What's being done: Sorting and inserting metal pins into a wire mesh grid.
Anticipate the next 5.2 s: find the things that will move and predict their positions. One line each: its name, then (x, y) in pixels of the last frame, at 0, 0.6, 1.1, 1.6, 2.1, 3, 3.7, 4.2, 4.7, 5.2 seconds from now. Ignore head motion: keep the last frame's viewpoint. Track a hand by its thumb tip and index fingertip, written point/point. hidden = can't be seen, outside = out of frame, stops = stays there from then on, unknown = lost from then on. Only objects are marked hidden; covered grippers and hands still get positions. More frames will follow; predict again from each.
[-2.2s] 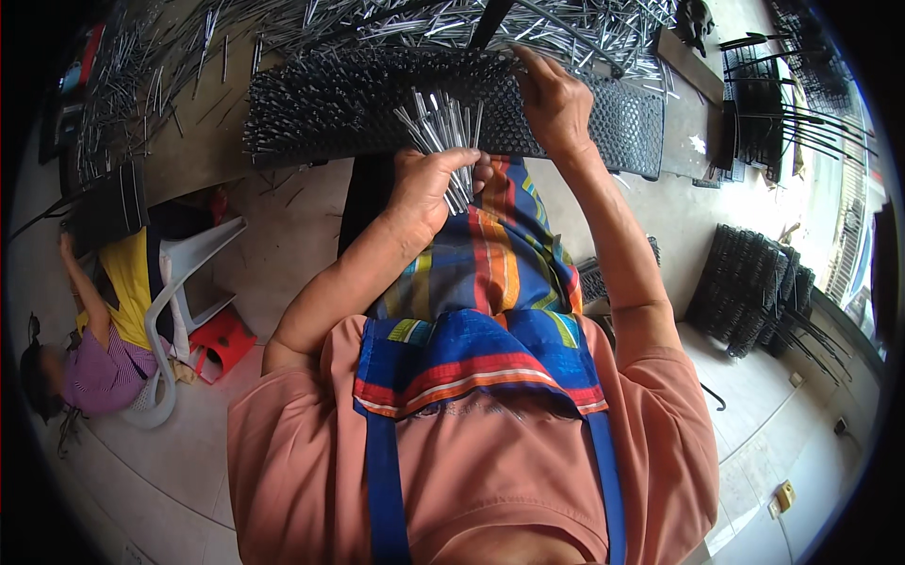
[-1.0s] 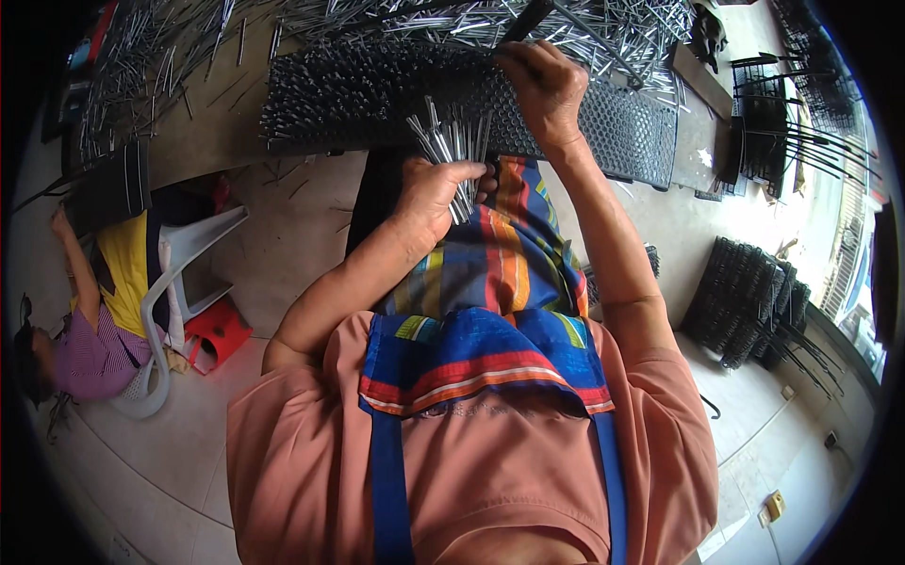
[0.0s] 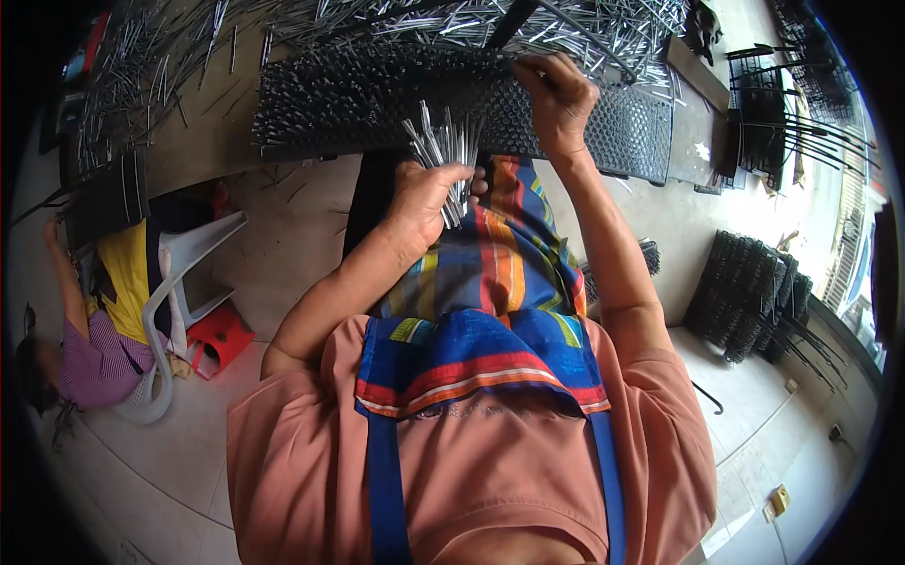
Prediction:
bundle of metal pins: (447, 155) (447, 153) (439, 168) (441, 172) (444, 161) (424, 163) (430, 167) (435, 160) stops
left hand: (473, 169)/(473, 162) (476, 167)/(478, 160) (464, 182)/(468, 169) (465, 188)/(469, 190) (471, 167)/(475, 155) (450, 176)/(453, 165) (455, 177)/(456, 164) (461, 175)/(463, 162) stops
right hand: (521, 68)/(524, 60) (508, 80)/(502, 61) (552, 79)/(550, 82) (534, 73)/(539, 65) (470, 145)/(480, 150) (462, 66)/(466, 57) (506, 57)/(510, 55) (481, 67)/(484, 56) (475, 63)/(473, 44) (481, 78)/(478, 50)

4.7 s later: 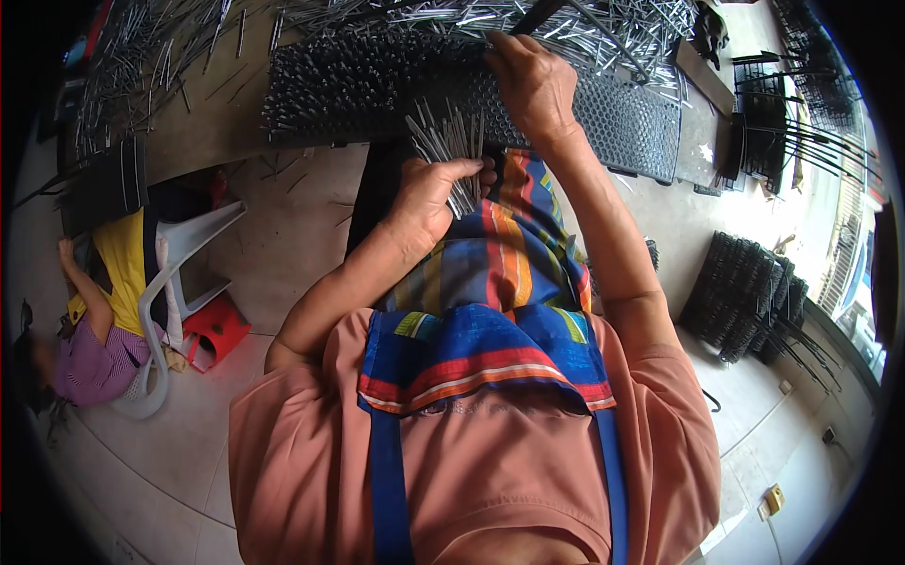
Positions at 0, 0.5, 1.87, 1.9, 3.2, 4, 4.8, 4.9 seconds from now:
bundle of metal pins: (452, 150) (451, 148) (454, 144) (455, 146) (446, 168) (453, 158) (427, 167) (429, 170)
left hand: (479, 163)/(482, 155) (478, 162)/(480, 151) (480, 157)/(483, 150) (480, 157)/(484, 149) (470, 181)/(473, 170) (481, 171)/(482, 153) (456, 177)/(461, 159) (457, 177)/(463, 169)
right hand: (494, 56)/(493, 37) (499, 71)/(498, 43) (522, 62)/(521, 49) (523, 60)/(522, 46) (541, 67)/(545, 58) (483, 141)/(489, 143) (447, 63)/(451, 54) (441, 61)/(445, 52)

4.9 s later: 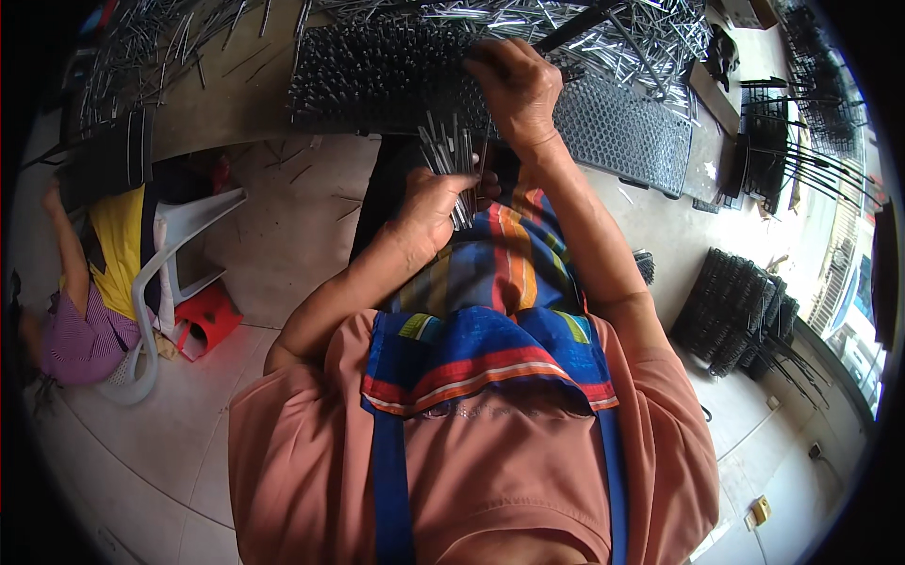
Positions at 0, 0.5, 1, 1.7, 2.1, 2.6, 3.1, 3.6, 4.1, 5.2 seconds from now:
left hand: (480, 175)/(486, 167) (478, 173)/(481, 162) (480, 172)/(484, 165) (481, 174)/(481, 161) (478, 176)/(481, 158) (473, 175)/(474, 158) (472, 175)/(475, 165) (476, 177)/(477, 165) (487, 168)/(493, 153) (481, 196)/(486, 195)
right hand: (476, 59)/(481, 51) (463, 47)/(464, 40) (460, 52)/(459, 46) (460, 48)/(478, 49) (466, 59)/(461, 44) (470, 77)/(482, 80) (475, 73)/(481, 72) (471, 58)/(482, 58) (486, 136)/(494, 143) (499, 67)/(504, 59)

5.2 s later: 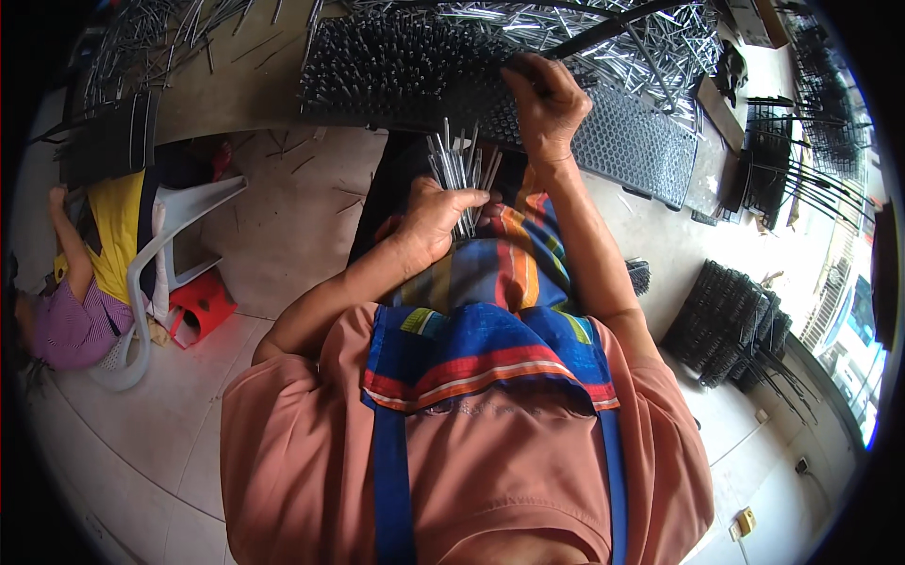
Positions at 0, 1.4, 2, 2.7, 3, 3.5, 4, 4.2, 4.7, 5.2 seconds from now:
bundle of metal pins: (461, 175) (473, 156) (479, 151) (486, 171) (482, 153) (497, 150) (488, 153) stops
left hand: (488, 198)/(492, 197) (505, 169)/(508, 158) (507, 158)/(514, 149) (516, 190)/(518, 187) (508, 169)/(515, 162) (528, 168)/(535, 156) (511, 166)/(521, 158) stops
right hand: (513, 71)/(519, 62) (534, 69)/(539, 61) (514, 132)/(515, 137) (556, 82)/(561, 75) (551, 75)/(555, 65) (530, 135)/(530, 136) (593, 86)/(598, 82) (590, 88)/(595, 83) (566, 84)/(571, 74) (553, 104)/(558, 105)

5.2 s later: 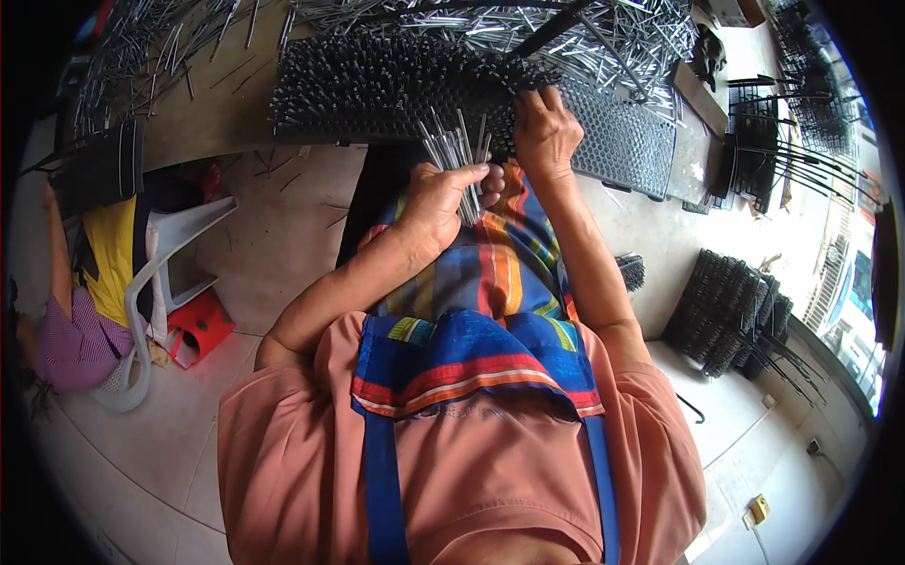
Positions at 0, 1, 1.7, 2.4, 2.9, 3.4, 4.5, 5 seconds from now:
bundle of metal pins: (457, 158) (475, 164) (469, 158) (435, 169) (434, 176) (433, 170) stops
left hand: (484, 168)/(489, 161) (508, 184)/(516, 169) (498, 169)/(504, 163) (464, 186)/(470, 174) (453, 192)/(464, 183) (457, 179)/(464, 178) (461, 177)/(470, 172) (463, 174)/(467, 169)
right hand: (519, 104)/(524, 105) (527, 146)/(528, 149) (544, 92)/(542, 75) (500, 104)/(499, 107) (488, 71)/(488, 66) (460, 72)/(468, 61) (499, 79)/(504, 73) (492, 80)/(496, 70)

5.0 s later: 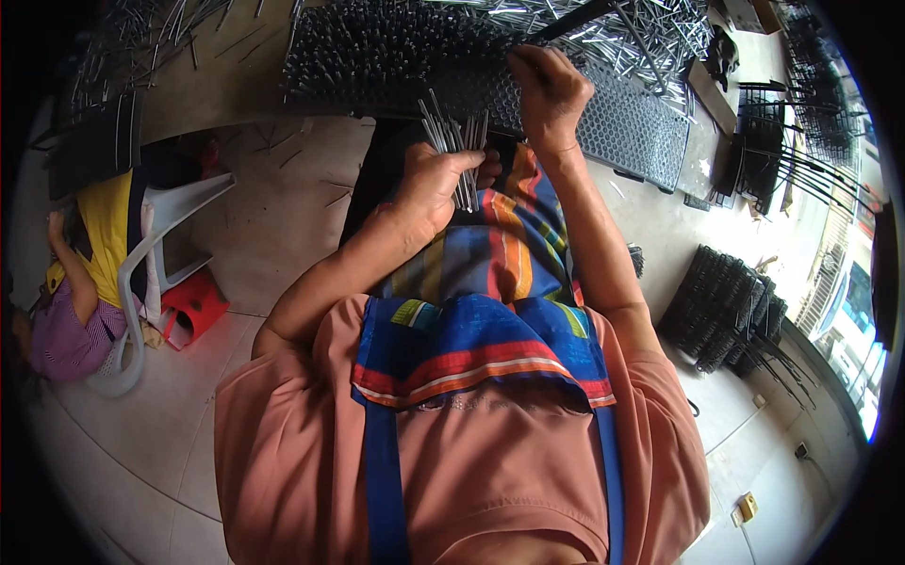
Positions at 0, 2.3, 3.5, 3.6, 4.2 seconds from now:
bundle of metal pins: (455, 145) (465, 146) (478, 133) (470, 135) (483, 154)
left hand: (482, 152)/(486, 147) (491, 155)/(497, 145) (506, 143)/(515, 132) (496, 150)/(504, 139) (498, 167)/(508, 153)
right hand: (518, 60)/(523, 50) (552, 90)/(551, 78) (529, 112)/(527, 114) (559, 94)/(559, 95) (561, 73)/(568, 68)

